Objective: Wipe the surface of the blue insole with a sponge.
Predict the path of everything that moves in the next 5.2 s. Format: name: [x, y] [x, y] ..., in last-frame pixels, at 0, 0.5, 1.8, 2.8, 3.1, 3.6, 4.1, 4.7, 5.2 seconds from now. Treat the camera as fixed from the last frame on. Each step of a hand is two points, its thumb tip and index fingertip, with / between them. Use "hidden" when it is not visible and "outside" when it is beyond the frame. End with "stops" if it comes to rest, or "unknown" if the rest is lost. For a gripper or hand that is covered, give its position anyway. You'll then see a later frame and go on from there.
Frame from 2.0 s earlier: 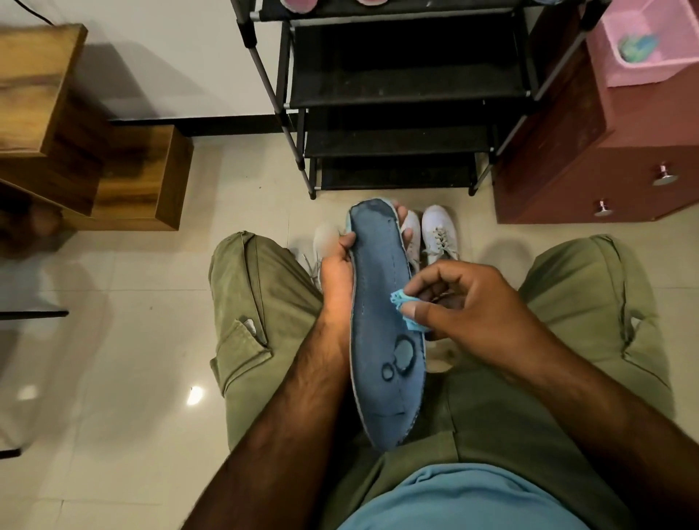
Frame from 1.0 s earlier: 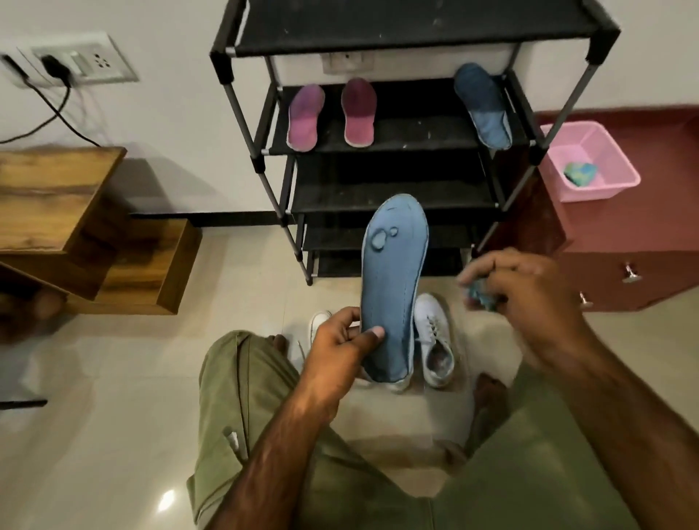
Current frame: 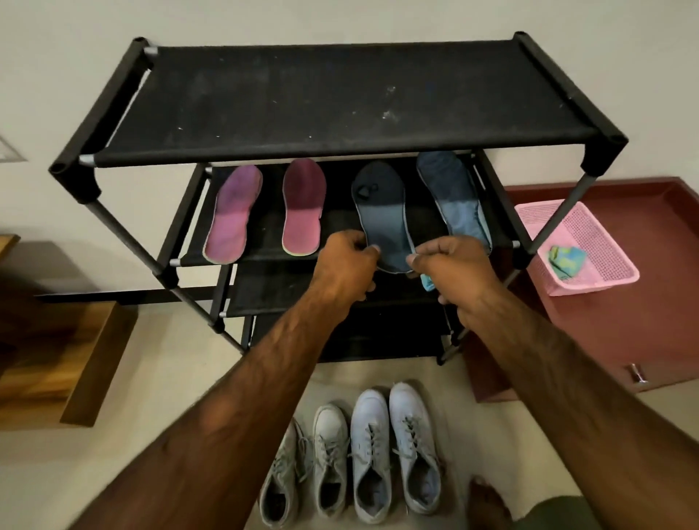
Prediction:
small blue-green sponge: [427, 282] [456, 265] outside outside outside outside outside outside [496, 393]
left hand: [372, 246]/[377, 246] [366, 231]/[352, 220] outside outside outside outside outside outside [445, 417]/[449, 386]
right hand: [411, 251]/[414, 250] [445, 227]/[444, 239] outside outside outside outside outside outside [494, 401]/[491, 381]

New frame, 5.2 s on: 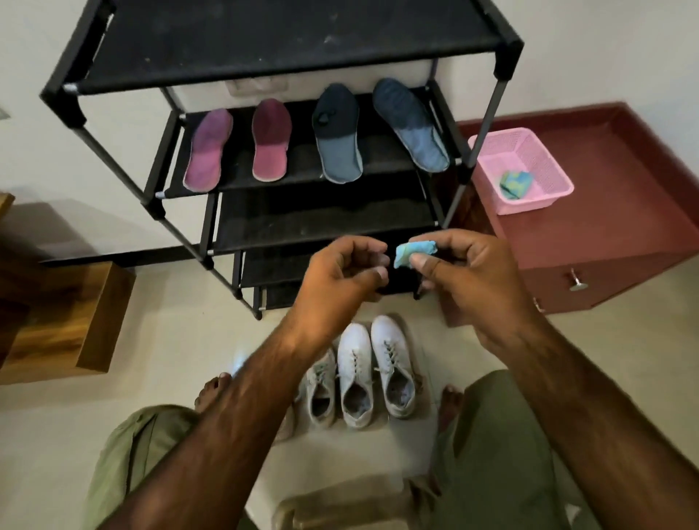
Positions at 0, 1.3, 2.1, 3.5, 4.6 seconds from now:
blue patterned insole: [412, 125] [382, 177] [281, 418] [303, 430] [307, 429]
small blue-green sponge: [414, 251] [426, 224] [364, 487] [316, 518] [313, 523]
left hand: [379, 277]/[382, 253] [398, 239]/[386, 217] [304, 485]/[316, 431] [281, 452]/[326, 441] [282, 451]/[325, 438]
right hand: [413, 258]/[410, 242] [422, 228]/[421, 218] [366, 491]/[353, 473] [339, 525]/[311, 527] [323, 524]/[314, 522]

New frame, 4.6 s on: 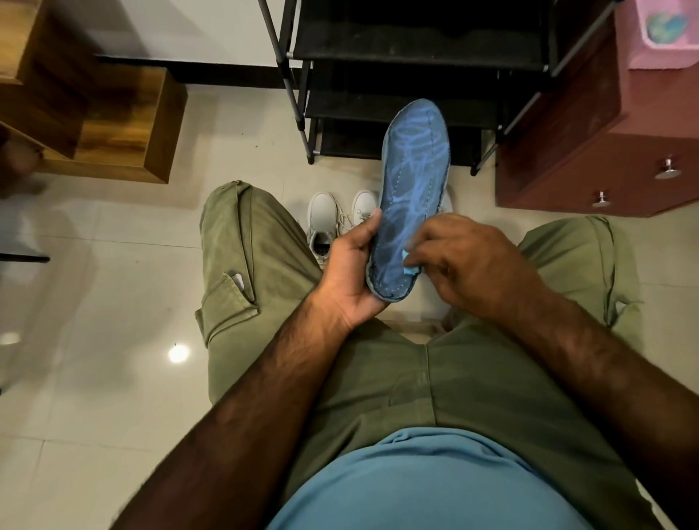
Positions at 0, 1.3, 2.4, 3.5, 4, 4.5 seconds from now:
blue patterned insole: [411, 199] [402, 195] [395, 189] [351, 169] [342, 176] [341, 169]
small blue-green sponge: [410, 263] [402, 277] [410, 262] [385, 276] [379, 278] [396, 252]
left hand: [384, 214]/[416, 220] [379, 214]/[416, 221] [374, 210]/[412, 218] [371, 230]/[404, 196] [339, 192]/[397, 191] [332, 199]/[412, 196]
right hand: [420, 263]/[409, 265] [418, 282]/[402, 279] [426, 268]/[410, 262] [398, 280]/[382, 273] [393, 280]/[375, 266] [409, 253]/[400, 245]

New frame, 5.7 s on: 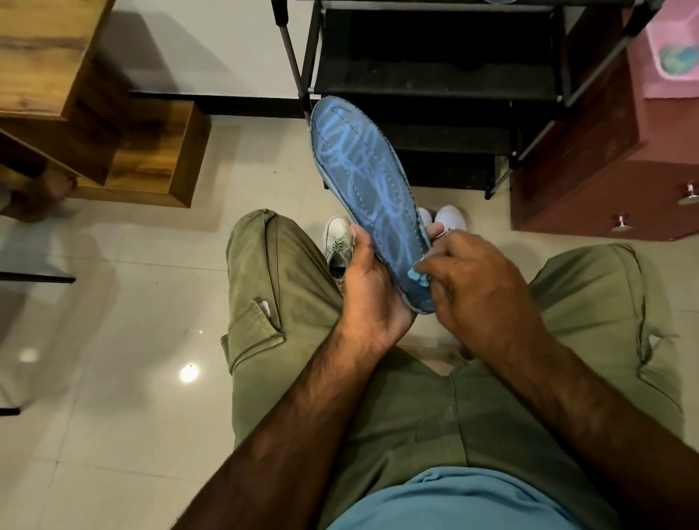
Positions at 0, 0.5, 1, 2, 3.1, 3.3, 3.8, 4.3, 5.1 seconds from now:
blue patterned insole: [375, 202] [374, 204] [382, 207] [392, 207] [395, 213] [397, 214] [405, 209] [399, 210] [394, 207]
small blue-green sponge: [418, 276] [434, 294] [394, 288] [406, 264] [405, 280] [410, 279] [424, 260] [401, 278] [401, 272]
left hand: [355, 229]/[416, 225] [356, 225]/[423, 233] [361, 232]/[421, 239] [371, 231]/[423, 229] [373, 233]/[425, 235] [372, 233]/[431, 235] [374, 230]/[423, 233] [376, 228]/[428, 240] [370, 231]/[428, 233]
right hand: [431, 281]/[421, 271] [448, 301]/[432, 289] [403, 304]/[388, 295] [416, 266]/[406, 257] [415, 285]/[402, 274] [415, 283]/[403, 273] [433, 265]/[423, 256] [411, 280]/[397, 269] [412, 276]/[402, 260]

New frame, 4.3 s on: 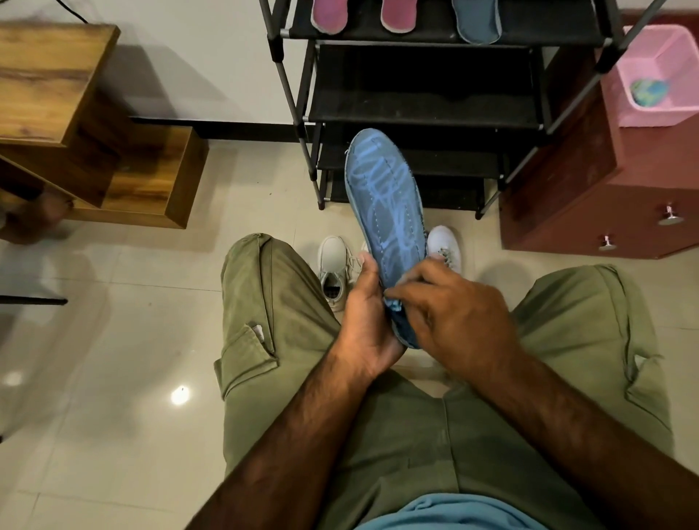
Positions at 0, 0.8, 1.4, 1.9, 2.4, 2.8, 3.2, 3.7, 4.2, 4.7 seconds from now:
blue patterned insole: [390, 235] [385, 232] [374, 234] [384, 240] [413, 234] [444, 207] [438, 219] [442, 222] [432, 225] [435, 224]
small blue-green sponge: [392, 303] [392, 296] [422, 312] [417, 298] [429, 268] [444, 245] [428, 260] [414, 258] [423, 249] [425, 247]
left hand: [368, 253]/[419, 263] [362, 256]/[418, 257] [353, 253]/[411, 256] [364, 252]/[416, 256] [403, 274]/[417, 256] [424, 299]/[424, 239] [400, 256]/[425, 258] [390, 259]/[421, 260] [390, 253]/[413, 254] [389, 256]/[419, 257]
right hand: [402, 305]/[389, 293] [403, 300]/[394, 284] [425, 322]/[421, 301] [420, 309]/[416, 292] [431, 269]/[425, 263] [445, 245]/[446, 235] [427, 259]/[428, 249] [413, 265]/[409, 245] [423, 254]/[420, 238] [427, 252]/[425, 236]

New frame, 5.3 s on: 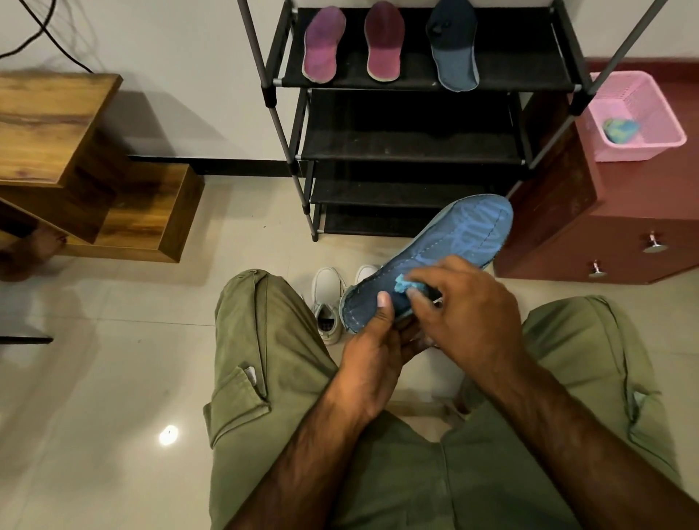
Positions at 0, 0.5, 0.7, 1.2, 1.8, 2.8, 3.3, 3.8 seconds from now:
blue patterned insole: [428, 261] [437, 255] [431, 266] [433, 268] [430, 259] [432, 261] [385, 305] [373, 294]
small blue-green sponge: [408, 285] [394, 284] [414, 264] [404, 271] [422, 286] [450, 292] [414, 334] [390, 319]
left hand: [380, 296]/[416, 295] [390, 299]/[416, 298] [394, 298]/[421, 298] [399, 299]/[423, 300] [384, 299]/[418, 299] [409, 324]/[424, 283] [347, 283]/[398, 280] [340, 287]/[391, 281]
right hand: [412, 286]/[409, 270] [400, 281]/[390, 266] [422, 262]/[411, 248] [415, 269]/[401, 254] [425, 289]/[421, 273] [454, 296]/[441, 282] [422, 338]/[404, 330] [393, 325]/[387, 306]

